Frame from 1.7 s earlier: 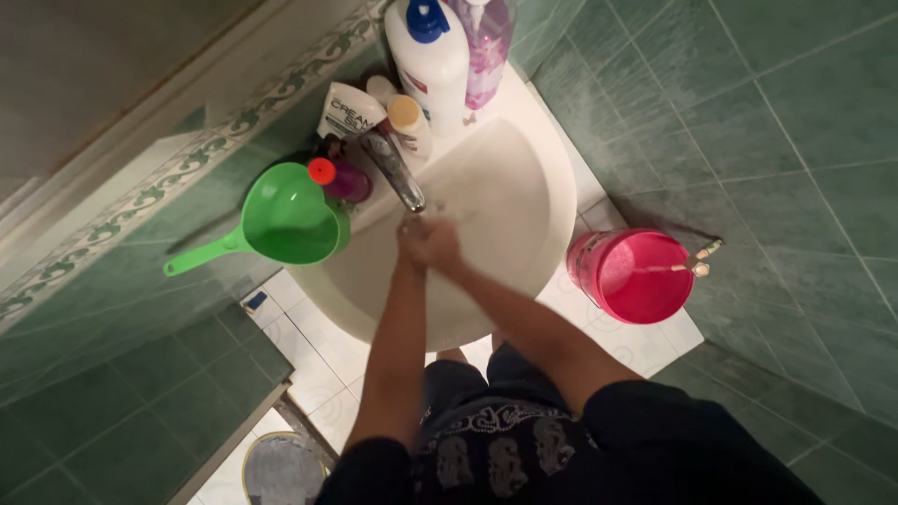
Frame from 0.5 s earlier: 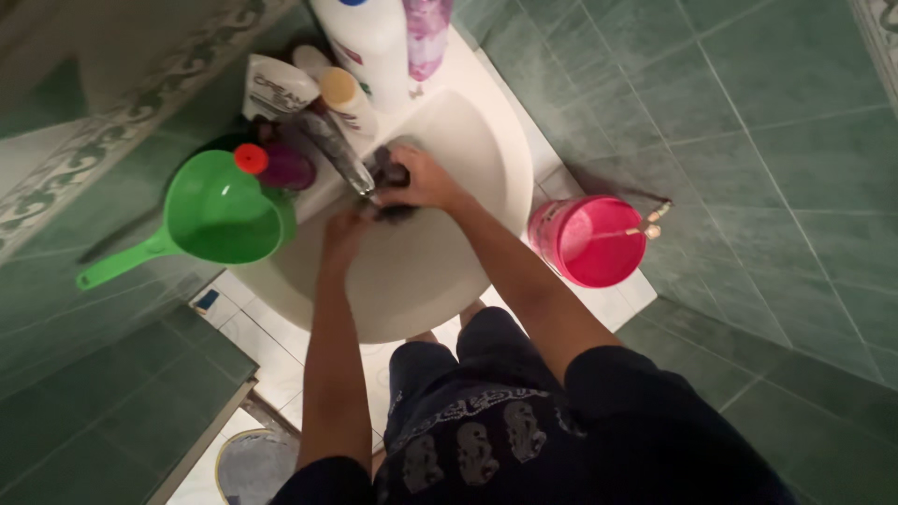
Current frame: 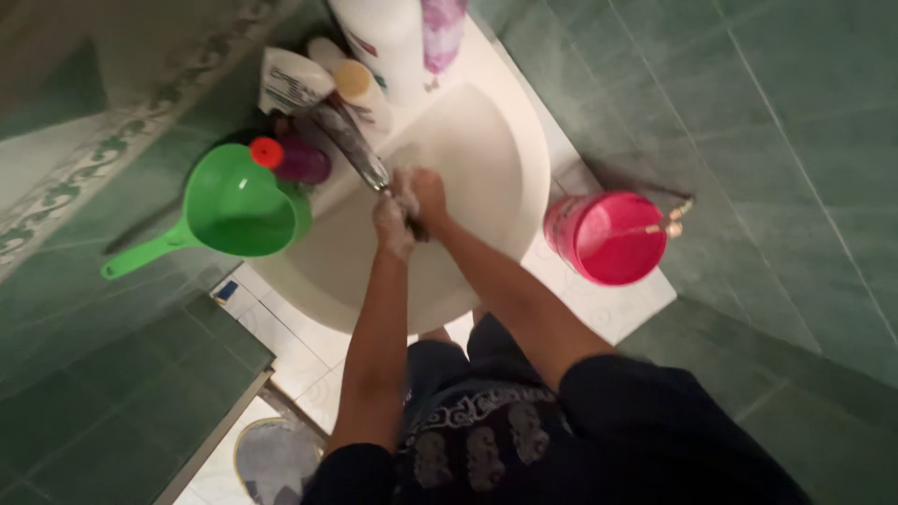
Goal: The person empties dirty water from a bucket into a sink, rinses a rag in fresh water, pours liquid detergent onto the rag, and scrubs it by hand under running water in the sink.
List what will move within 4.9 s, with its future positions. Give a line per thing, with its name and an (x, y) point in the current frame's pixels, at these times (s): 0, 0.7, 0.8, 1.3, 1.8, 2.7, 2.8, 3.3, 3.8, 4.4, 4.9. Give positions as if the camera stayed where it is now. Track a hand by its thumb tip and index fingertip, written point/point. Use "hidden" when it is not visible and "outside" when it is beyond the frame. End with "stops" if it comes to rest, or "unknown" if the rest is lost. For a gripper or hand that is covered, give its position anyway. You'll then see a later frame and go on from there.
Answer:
dark gray rag: (411, 210) (419, 218) (421, 214) (391, 213) (394, 221) (399, 213) (401, 222) (407, 213) (421, 189) (421, 212) (413, 213)
left hand: (390, 186)/(403, 180) (402, 191)/(407, 184) (412, 197)/(405, 182) (382, 194)/(393, 191) (383, 199)/(399, 197) (383, 190)/(398, 186) (385, 190)/(402, 184) (386, 193)/(403, 189) (409, 210)/(402, 212) (400, 192)/(417, 185) (420, 214)/(423, 214)
right hand: (395, 183)/(401, 184) (415, 170)/(411, 164) (413, 179)/(408, 174) (398, 222)/(389, 200) (400, 199)/(407, 194) (392, 222)/(399, 195) (376, 227)/(386, 206) (399, 193)/(406, 180) (418, 147)/(415, 152) (403, 177)/(416, 193) (400, 182)/(392, 175)

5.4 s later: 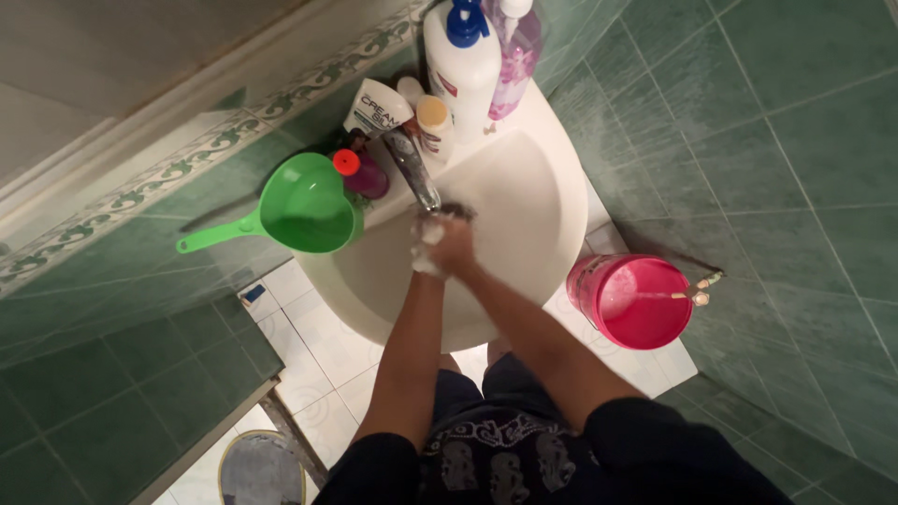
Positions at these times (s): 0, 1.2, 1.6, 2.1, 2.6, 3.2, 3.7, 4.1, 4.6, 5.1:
dark gray rag: (449, 219) (453, 208) (449, 211) (473, 191) (462, 198) (444, 209) (441, 204) (441, 204) (439, 208) (428, 210)
left hand: (429, 210)/(446, 205) (436, 199)/(432, 195) (428, 213)/(419, 198) (477, 212)/(464, 183) (458, 184)/(461, 180) (427, 189)/(431, 192) (427, 198)/(420, 186) (420, 183)/(420, 168) (410, 200)/(422, 189) (426, 193)/(431, 188)
right hand: (430, 222)/(431, 220) (478, 180)/(453, 157) (459, 211)/(468, 156) (494, 167)/(471, 162) (455, 182)/(462, 193) (431, 175)/(439, 176) (447, 148)/(443, 155) (447, 197)/(444, 189) (444, 195)/(446, 191) (419, 220)/(427, 228)

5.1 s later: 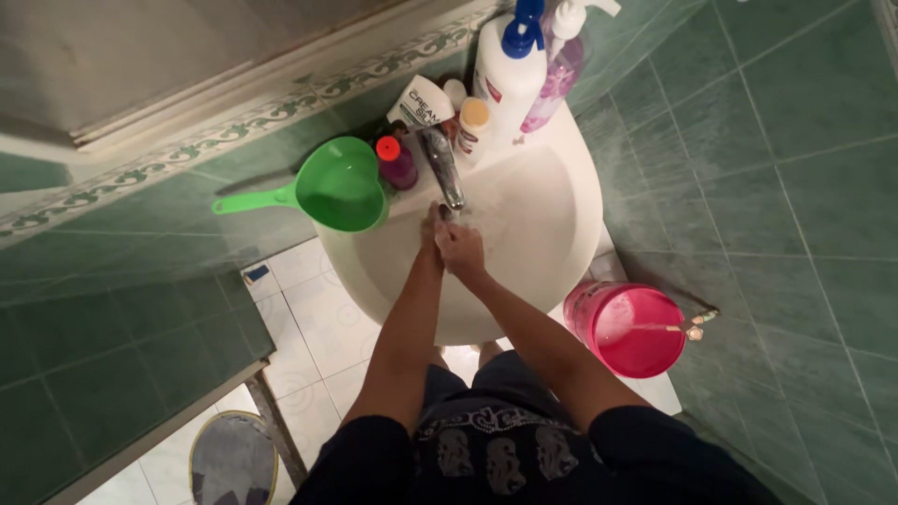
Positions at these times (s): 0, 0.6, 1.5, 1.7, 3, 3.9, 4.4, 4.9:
dark gray rag: (449, 219) (457, 214) (444, 233) (461, 240) (449, 242) (444, 240) (444, 239) (462, 242)
left hand: (450, 203)/(455, 199) (436, 222)/(425, 211) (447, 209)/(452, 211) (446, 215)/(451, 210) (446, 213)/(455, 215) (433, 223)/(443, 219) (440, 215)/(458, 224) (463, 256)/(459, 217)
right hand: (440, 226)/(445, 235) (475, 181)/(467, 185) (439, 229)/(446, 238) (465, 207)/(462, 207) (457, 217)/(470, 214) (447, 252)/(453, 227) (428, 240)/(434, 243) (466, 232)/(454, 217)

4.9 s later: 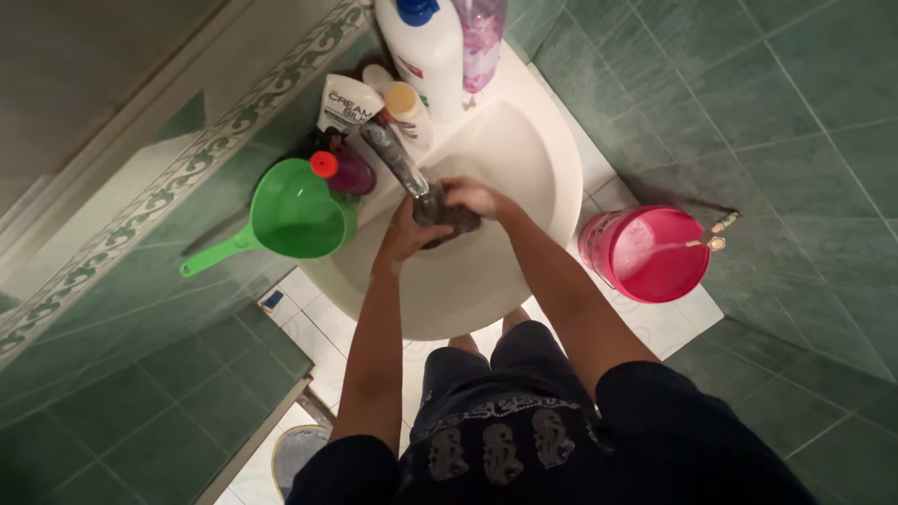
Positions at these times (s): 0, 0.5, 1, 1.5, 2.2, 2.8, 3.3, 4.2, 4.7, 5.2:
dark gray rag: (445, 213) (441, 219) (440, 213) (464, 199) (460, 178) (457, 178) (459, 179) (444, 182) (418, 197) (430, 192)
chrome faucet lever: (379, 137) (379, 137) (379, 137) (379, 137) (379, 137) (379, 137) (379, 137) (379, 137) (387, 105) (379, 118)
left hand: (447, 230)/(430, 189) (411, 198)/(423, 188) (416, 187)/(439, 175) (462, 196)/(456, 195) (452, 186)/(445, 166) (474, 196)/(468, 144) (477, 176)/(464, 172) (458, 209)/(443, 185) (425, 176)/(419, 170) (428, 181)/(420, 163)
right hand: (446, 200)/(431, 188) (432, 188)/(435, 194) (439, 159)/(431, 148) (477, 220)/(465, 155) (484, 174)/(465, 163) (447, 180)/(442, 167) (474, 134)/(461, 121) (449, 128)/(454, 114) (396, 103)/(386, 87) (432, 156)/(431, 158)

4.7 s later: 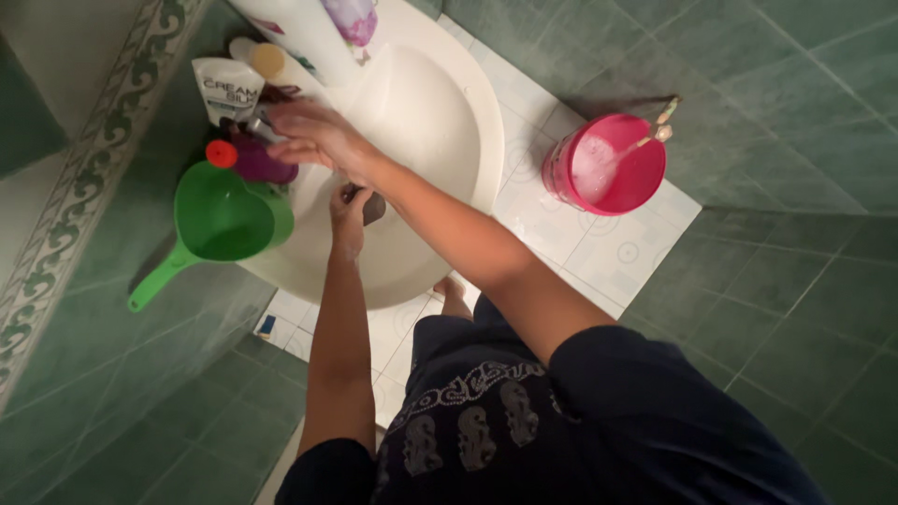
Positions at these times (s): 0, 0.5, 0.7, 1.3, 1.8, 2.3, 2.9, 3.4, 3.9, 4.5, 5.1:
dark gray rag: (369, 206) (379, 197) (376, 181) (371, 214) (388, 206) (392, 183) (400, 193) (392, 183) (381, 194) (399, 203) (387, 212)
chrome faucet lever: (282, 130) (287, 149) stops
left hand: (367, 184)/(361, 181) (368, 187)/(357, 174) (339, 198)/(350, 194) (359, 223)/(345, 207) (368, 208)/(373, 194) (388, 204)/(379, 185) (365, 208)/(388, 199) (369, 176)/(374, 165) (340, 200)/(351, 187) (374, 184)/(391, 170) (346, 203)/(366, 186)
right hand: (294, 126)/(282, 115) (368, 164)/(371, 166) (381, 147)/(377, 151) (373, 186)/(375, 177) (375, 166)/(390, 183) (379, 146)/(378, 149) (379, 148)/(374, 148) (390, 162)/(386, 157) (385, 177)/(374, 164) (368, 218)/(379, 211) (383, 169)/(376, 163)

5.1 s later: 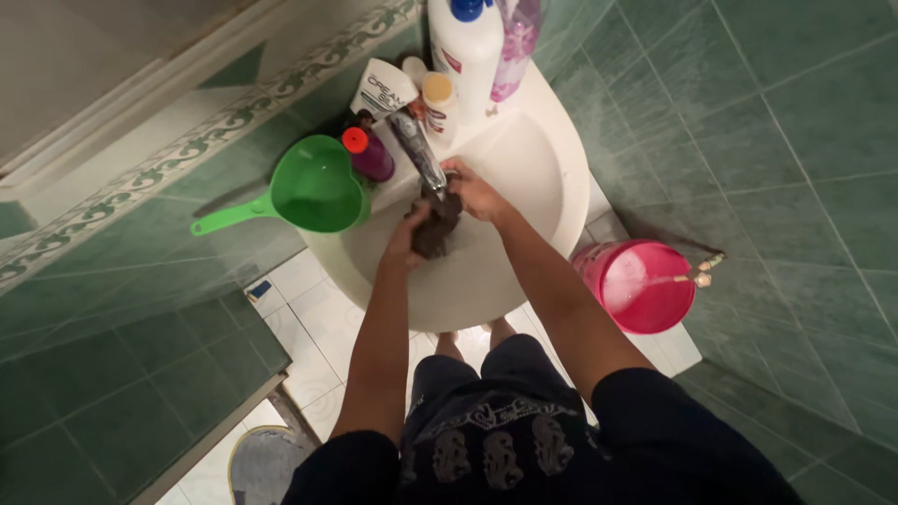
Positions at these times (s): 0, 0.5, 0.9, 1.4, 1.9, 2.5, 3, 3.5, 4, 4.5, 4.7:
dark gray rag: (436, 222) (424, 207) (444, 225) (443, 201) (446, 204) (443, 201) (433, 207) (441, 211) (436, 217) (439, 216) (448, 209)
left hand: (411, 197)/(432, 191) (398, 196)/(414, 186) (434, 199)/(449, 200) (416, 193)/(436, 185) (430, 228)/(424, 222) (460, 211)/(441, 186) (457, 230)/(440, 204) (450, 214)/(446, 219) (449, 237)/(429, 221) (419, 160)/(425, 124) (423, 179)/(430, 142)
right hand: (450, 183)/(446, 175) (463, 181)/(442, 197) (446, 189)/(447, 205) (469, 166)/(456, 171) (469, 177)/(461, 153) (455, 189)/(443, 183) (425, 192)/(419, 180) (442, 179)/(440, 176) (438, 182)/(432, 184) (425, 189)/(428, 178) (432, 186)/(437, 176)

